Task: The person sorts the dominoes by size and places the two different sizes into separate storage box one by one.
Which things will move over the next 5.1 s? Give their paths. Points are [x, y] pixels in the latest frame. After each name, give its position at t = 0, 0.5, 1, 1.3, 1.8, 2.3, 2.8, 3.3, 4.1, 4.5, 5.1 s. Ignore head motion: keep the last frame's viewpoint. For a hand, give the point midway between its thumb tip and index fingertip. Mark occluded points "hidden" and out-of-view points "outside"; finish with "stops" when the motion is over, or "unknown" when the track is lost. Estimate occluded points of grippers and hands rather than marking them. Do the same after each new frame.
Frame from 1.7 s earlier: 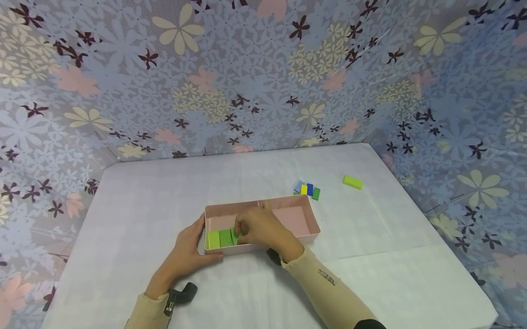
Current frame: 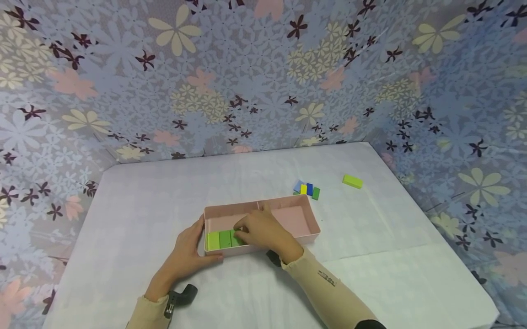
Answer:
right hand: [240, 231] [246, 224] [251, 220] [259, 213] [278, 199] [305, 185] [322, 181] [342, 180] [360, 175] [360, 176] [363, 177]

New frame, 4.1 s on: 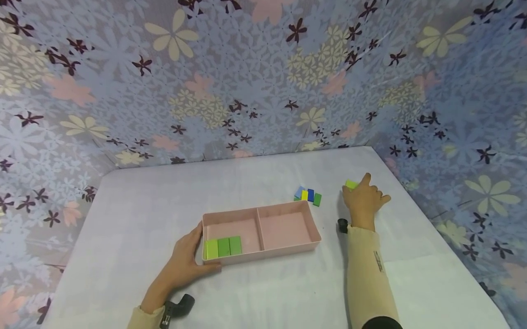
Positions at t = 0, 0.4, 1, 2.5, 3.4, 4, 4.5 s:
large lime-green domino: [352, 186] [351, 184] [352, 185] [339, 175] [295, 188] [275, 201] [265, 211]
right hand: [363, 180] [363, 181] [366, 183] [349, 172] [304, 188] [284, 202] [273, 211]

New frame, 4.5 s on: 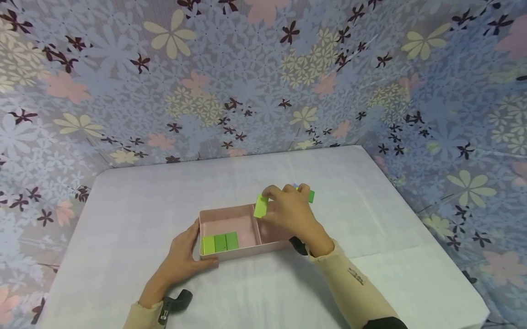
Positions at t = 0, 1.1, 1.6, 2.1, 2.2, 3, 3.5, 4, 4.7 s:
large lime-green domino: [261, 206] [245, 229] [245, 233] stops
right hand: [269, 207] [249, 229] [249, 233] [249, 234] [249, 235] [248, 238] [248, 232] [262, 212] [305, 186]

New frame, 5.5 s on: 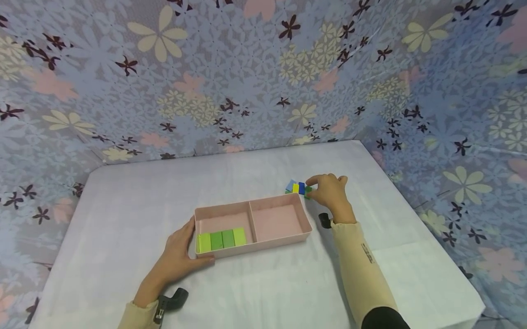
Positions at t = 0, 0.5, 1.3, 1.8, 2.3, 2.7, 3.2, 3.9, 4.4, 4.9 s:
small dark green domino: [308, 192] [308, 191] [308, 191] [307, 191] [308, 188] [306, 186] [302, 186] [297, 193] [291, 201] [289, 210]
right hand: [313, 188] [313, 189] [313, 190] [313, 190] [313, 188] [310, 186] [306, 188] [301, 194] [297, 200] [294, 210]

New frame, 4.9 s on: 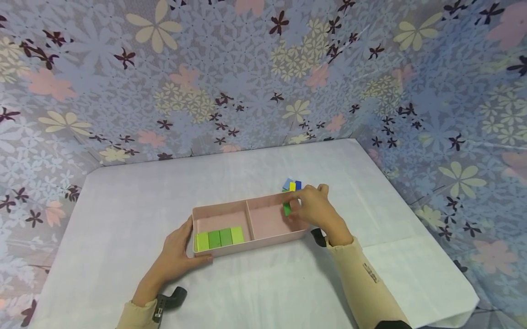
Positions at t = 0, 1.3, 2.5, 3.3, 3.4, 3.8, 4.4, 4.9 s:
right hand: [292, 209] [298, 214] [304, 193] [307, 188] [307, 188] [307, 187] [303, 187] [302, 185]

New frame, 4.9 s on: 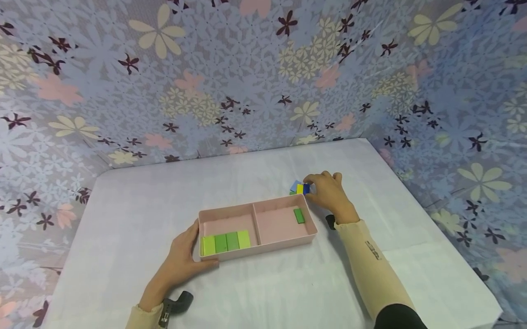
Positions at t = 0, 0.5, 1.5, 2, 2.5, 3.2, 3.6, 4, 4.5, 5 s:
small dark blue domino: [306, 188] [311, 186] [299, 204] [292, 217] [291, 220] [294, 219] stops
right hand: [311, 188] [315, 187] [302, 206] [297, 217] [297, 219] [300, 220] [303, 220] [303, 221] [316, 186] [317, 182]

